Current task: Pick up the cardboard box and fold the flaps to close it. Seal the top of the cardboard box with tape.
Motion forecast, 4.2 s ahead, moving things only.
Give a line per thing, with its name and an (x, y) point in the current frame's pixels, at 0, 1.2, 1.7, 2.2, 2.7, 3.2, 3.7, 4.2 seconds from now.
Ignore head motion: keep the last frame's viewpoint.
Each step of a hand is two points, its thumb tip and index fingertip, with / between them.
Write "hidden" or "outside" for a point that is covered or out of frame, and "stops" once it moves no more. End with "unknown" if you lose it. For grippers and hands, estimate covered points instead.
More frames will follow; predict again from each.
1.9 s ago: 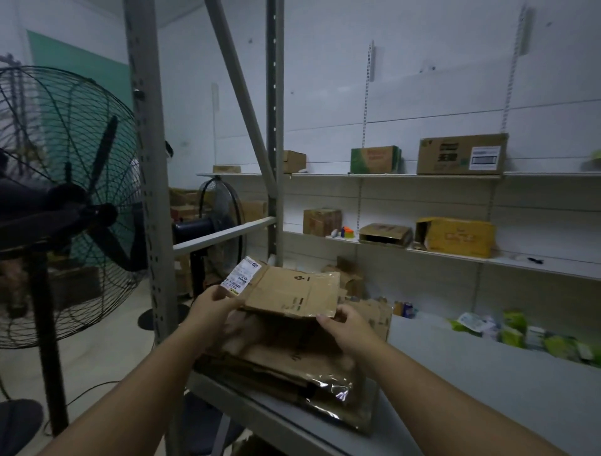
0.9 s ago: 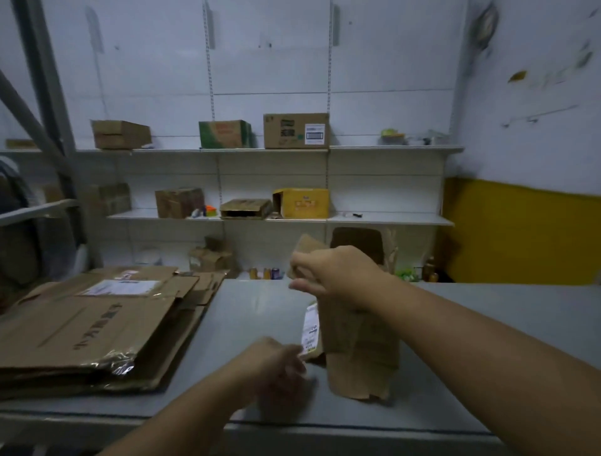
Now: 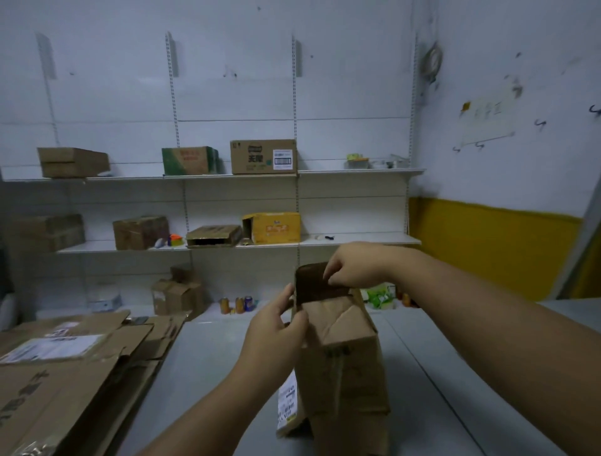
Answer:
small brown cardboard box: (340, 362) (385, 390) (391, 394) (419, 395) (428, 370) stops
yellow-green tape roll: hidden outside outside outside outside outside outside (524, 277)
left hand: (309, 306)/(306, 273) (398, 360)/(387, 320) (404, 366)/(387, 344) (431, 352)/(407, 344) (600, 425)/(599, 408) outside outside (456, 325)/(465, 341)
right hand: (328, 278)/(319, 280) (373, 327)/(364, 316) (382, 330)/(369, 322) outside outside outside outside (570, 300)/(510, 258)

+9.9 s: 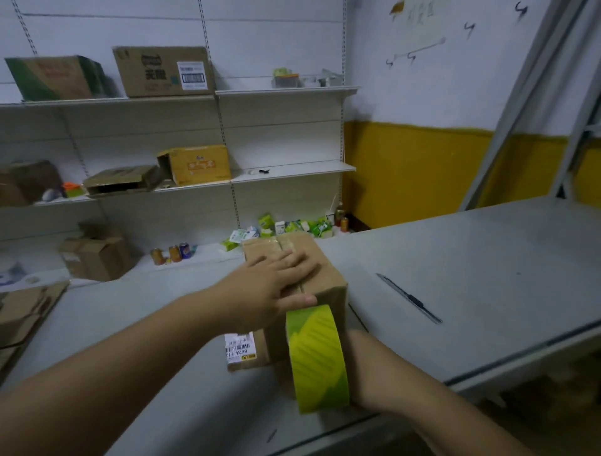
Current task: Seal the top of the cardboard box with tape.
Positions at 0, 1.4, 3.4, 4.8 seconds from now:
small brown cardboard box: hidden (284, 278) (280, 271) (272, 276)
yellow-green tape roll: hidden (302, 374) (316, 371) (308, 382)
slim metal box cutter: (409, 298) (409, 298) (306, 295) (277, 268)

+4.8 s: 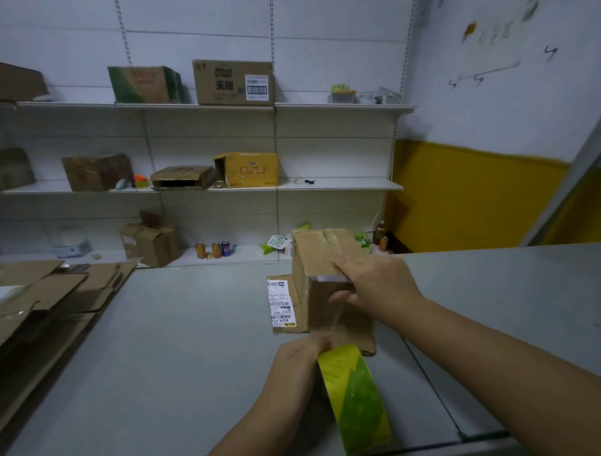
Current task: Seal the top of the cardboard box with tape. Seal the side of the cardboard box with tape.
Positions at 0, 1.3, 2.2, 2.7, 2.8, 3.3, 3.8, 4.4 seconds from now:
small brown cardboard box: (327, 285) (342, 278) stops
yellow-green tape roll: (355, 398) (374, 409) (370, 411) (379, 422) (379, 404) (421, 372) (367, 388) (466, 366)
slim metal box cutter: (331, 278) (580, 413) stops
left hand: (334, 332)/(345, 347) (354, 340)/(369, 359) (363, 315)/(366, 310) (323, 304)/(325, 310) (319, 316)/(321, 322) (253, 295)/(258, 296) (247, 286)/(252, 292) (241, 264)/(245, 263)
right hand: (326, 293)/(330, 249) (348, 317)/(334, 341) (339, 346)/(333, 333) (367, 368)/(336, 358) (355, 375)/(337, 353) (433, 377)/(442, 368) (339, 402)/(328, 328) (408, 351)/(396, 351)

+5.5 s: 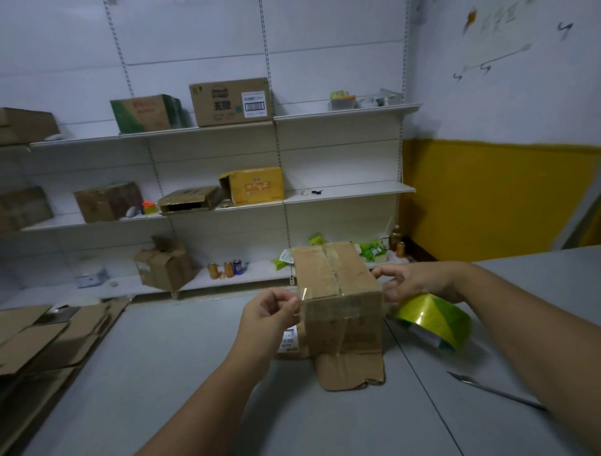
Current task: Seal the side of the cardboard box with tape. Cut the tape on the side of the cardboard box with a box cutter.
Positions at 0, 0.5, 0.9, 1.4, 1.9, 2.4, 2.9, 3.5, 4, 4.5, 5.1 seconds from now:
small brown cardboard box: (338, 308) (308, 341) (273, 407) (271, 401) (268, 381) (242, 386) (240, 392) (237, 375) (227, 380) (224, 377) (224, 375)
yellow-green tape roll: (430, 322) (426, 352) (431, 441) (429, 441) (436, 441) outside (438, 415) outside stops
slim metal box cutter: (496, 391) (496, 391) (496, 391) (496, 391) (496, 391) hidden hidden hidden (488, 374) (261, 438) (265, 432)
left hand: (294, 299)/(300, 300) (259, 306)/(274, 289) (148, 376)/(171, 341) (250, 429)/(274, 362) (321, 360)/(304, 347) (269, 380)/(273, 349) (262, 384)/(270, 343) (253, 381)/(263, 345) (217, 417)/(253, 328) (240, 391)/(257, 332) (238, 388)/(254, 328)
right hand: (381, 301)/(364, 286) (363, 335)/(344, 317) (343, 404)/(319, 378) (343, 398)/(354, 415) (331, 393)/(345, 411) (407, 422)/(434, 407) (424, 392)/(437, 374) (433, 374)/(434, 365) (506, 374)/(500, 377) (277, 438)/(257, 424) (278, 423)/(267, 408)

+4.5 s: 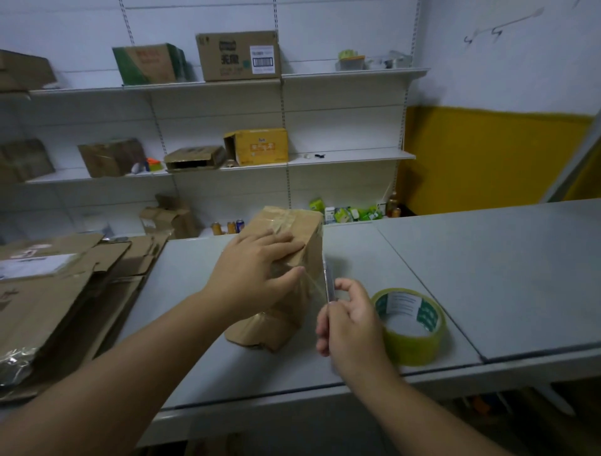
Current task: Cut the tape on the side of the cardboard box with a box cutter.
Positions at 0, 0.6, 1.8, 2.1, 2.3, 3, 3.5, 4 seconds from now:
small brown cardboard box: (280, 271) (280, 269) (284, 267) (271, 265) (271, 264) (263, 263) (284, 253) (278, 255)
yellow-green tape roll: (408, 326) (408, 326) (344, 284) (389, 306) (391, 314) (378, 311) (373, 318) (366, 320)
slim metal box cutter: (330, 282) (334, 279) (352, 274) (397, 289) (400, 302) (385, 296) (379, 275) (267, 223)
left hand: (305, 265)/(307, 236) (306, 261)/(305, 233) (298, 258)/(297, 229) (284, 256)/(282, 229) (286, 255)/(283, 230) (281, 260)/(279, 239) (273, 256)/(283, 235) (343, 280)/(301, 277)
right hand: (330, 298)/(318, 286) (330, 289)/(327, 273) (353, 276)/(349, 275) (400, 293)/(392, 286) (403, 305)/(397, 303) (380, 301)/(377, 303) (387, 280)/(377, 285) (274, 222)/(266, 216)

